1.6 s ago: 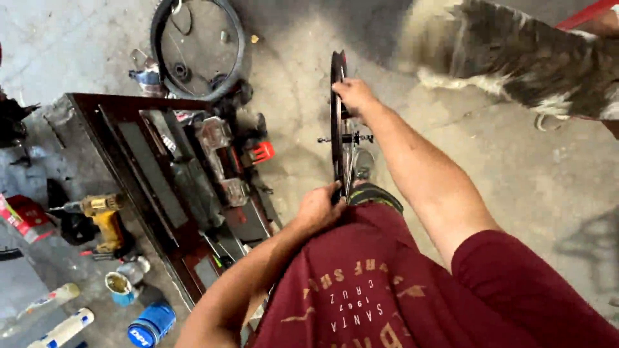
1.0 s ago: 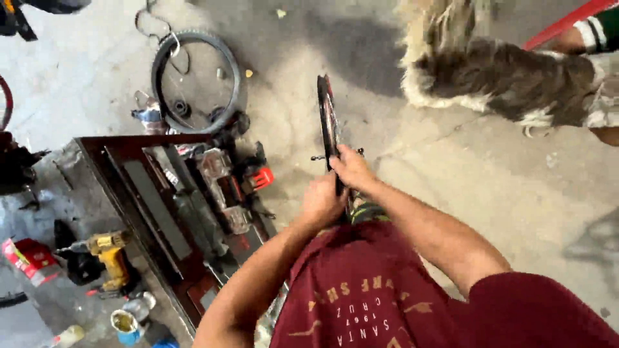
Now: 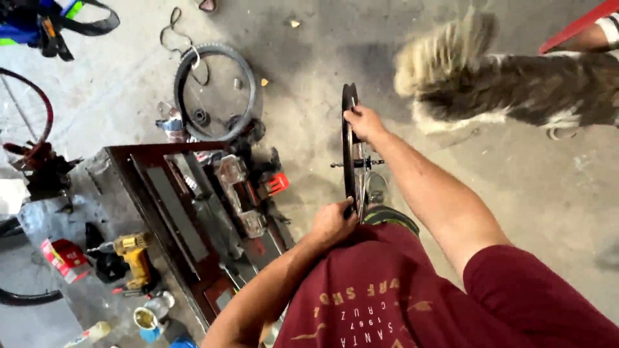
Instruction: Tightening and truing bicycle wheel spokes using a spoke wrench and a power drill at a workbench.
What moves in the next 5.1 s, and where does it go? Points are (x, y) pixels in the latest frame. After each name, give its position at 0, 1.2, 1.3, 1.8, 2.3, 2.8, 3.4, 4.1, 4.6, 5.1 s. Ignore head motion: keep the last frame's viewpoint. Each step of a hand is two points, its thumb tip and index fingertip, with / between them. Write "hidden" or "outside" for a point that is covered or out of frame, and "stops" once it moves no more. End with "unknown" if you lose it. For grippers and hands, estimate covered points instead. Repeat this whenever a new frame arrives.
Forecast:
black spoked bicycle wheel without tire: (352, 159) (360, 121) (359, 116) (350, 105) (334, 102) (326, 143) (356, 171) (357, 163) (359, 163) (356, 157)
left hand: (356, 210)/(354, 199) (374, 169)/(366, 142) (375, 166)/(365, 134) (368, 181)/(357, 140) (342, 158)/(332, 121) (327, 146)/(321, 127) (360, 201)/(349, 182) (351, 225)/(354, 214) (354, 215)/(355, 199) (348, 197)/(350, 187)
right hand: (344, 112)/(352, 109) (367, 139)/(360, 130) (370, 137)/(360, 126) (365, 120)/(359, 108) (336, 120)/(335, 110) (338, 97)/(342, 95) (355, 138)/(364, 137) (353, 145)/(359, 139) (345, 180)/(360, 177) (356, 175)/(354, 184)

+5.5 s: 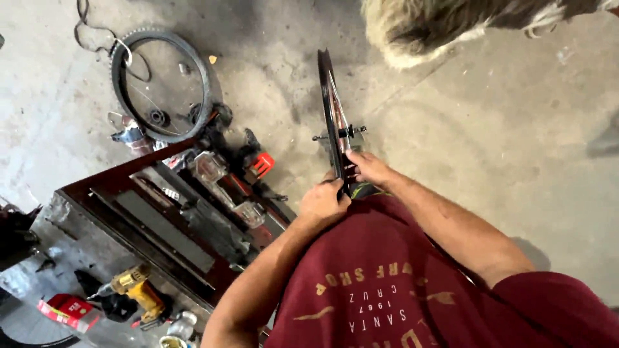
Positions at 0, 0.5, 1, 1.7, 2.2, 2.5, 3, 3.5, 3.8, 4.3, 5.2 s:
black spoked bicycle wheel without tire: (335, 128) (337, 128) (337, 123) (337, 124) (341, 105) (336, 117) (334, 124) (336, 115) (338, 113) (330, 128) (322, 123)
left hand: (347, 196)/(344, 184) (349, 194)/(343, 175) (341, 137)/(326, 105) (346, 196)/(341, 173) (354, 160)/(344, 135) (353, 155)/(332, 125) (340, 180)/(340, 169) (340, 165)/(342, 150) (338, 143)/(342, 126) (335, 148)/(325, 128) (333, 162)/(332, 159)
right hand: (341, 151)/(342, 160) (335, 163)/(343, 165) (330, 73)/(329, 81) (328, 73)/(338, 65) (336, 121)/(343, 130) (321, 77)/(325, 81) (323, 76)/(328, 77) (336, 137)/(341, 145) (341, 112)/(345, 125) (318, 68)/(321, 86) (324, 133)/(327, 134)

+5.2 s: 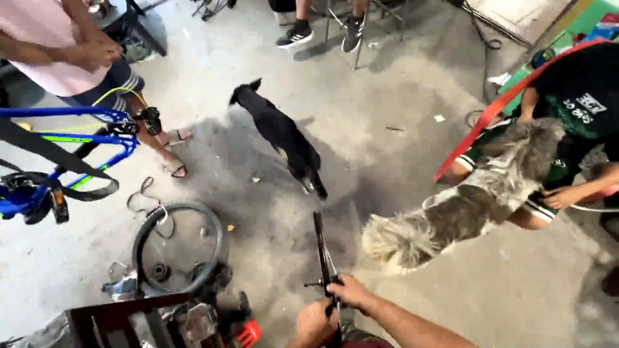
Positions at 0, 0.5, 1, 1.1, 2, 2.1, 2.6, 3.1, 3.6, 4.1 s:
black spoked bicycle wheel without tire: (326, 276) (328, 280) (325, 274) (328, 275) (336, 274) (336, 275) (333, 276) (333, 273) (338, 279) (338, 278)
left hand: (335, 312)/(333, 312) (334, 307)/(334, 304) (338, 311)/(336, 308) (339, 313)/(336, 308) (340, 264)/(334, 255) (342, 264)/(331, 249) (339, 328)/(338, 316) (344, 327)/(339, 309) (352, 336)/(338, 306) (348, 347)/(344, 323)
right hand: (328, 285)/(330, 287) (330, 290)/(331, 292) (326, 294)/(334, 302) (330, 296)/(337, 300) (336, 245)/(337, 251) (331, 236)/(331, 242) (325, 240)/(324, 244) (333, 295)/(338, 305) (327, 244)/(328, 250) (333, 245)/(340, 247)

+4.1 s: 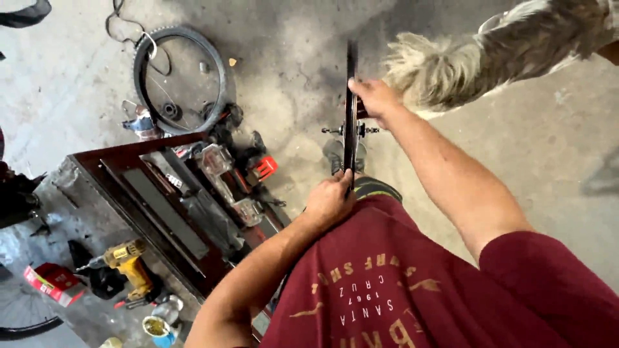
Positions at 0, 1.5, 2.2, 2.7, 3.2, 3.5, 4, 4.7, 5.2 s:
black spoked bicycle wheel without tire: (350, 126) (350, 125) (348, 111) (344, 117) (343, 113) (345, 110) (344, 119) (354, 111) (353, 124)
small dark roll of tape: (362, 110) (362, 96) (356, 94) (352, 93) (355, 109) (354, 106) (352, 100) (358, 101) (363, 102)
left hand: (352, 193)/(352, 171) (352, 192)/(350, 176) (352, 169)/(349, 158) (349, 175)/(342, 151) (346, 176)/(344, 159) (354, 158)/(347, 147) (352, 187)/(348, 169) (360, 159)/(356, 147) (355, 189)/(349, 170)
right hand: (347, 85)/(357, 87) (349, 71)/(347, 75) (342, 140)/(350, 134) (342, 62)/(340, 72) (339, 112)/(356, 105) (340, 126)/(346, 145) (331, 72)/(336, 85) (348, 133)/(349, 147) (356, 72)/(349, 87)

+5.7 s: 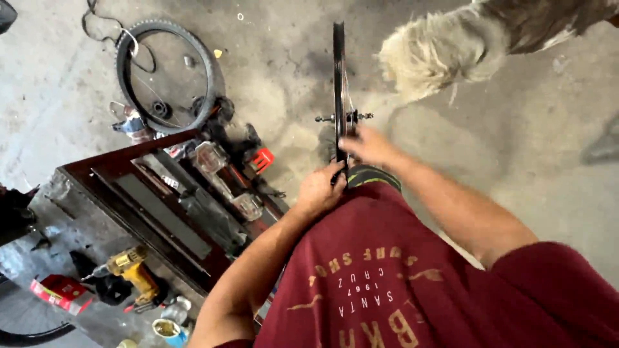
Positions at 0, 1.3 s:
small dark roll of tape: (351, 133) (365, 85)
right hand: (339, 140)/(347, 135) (349, 91)/(363, 85)

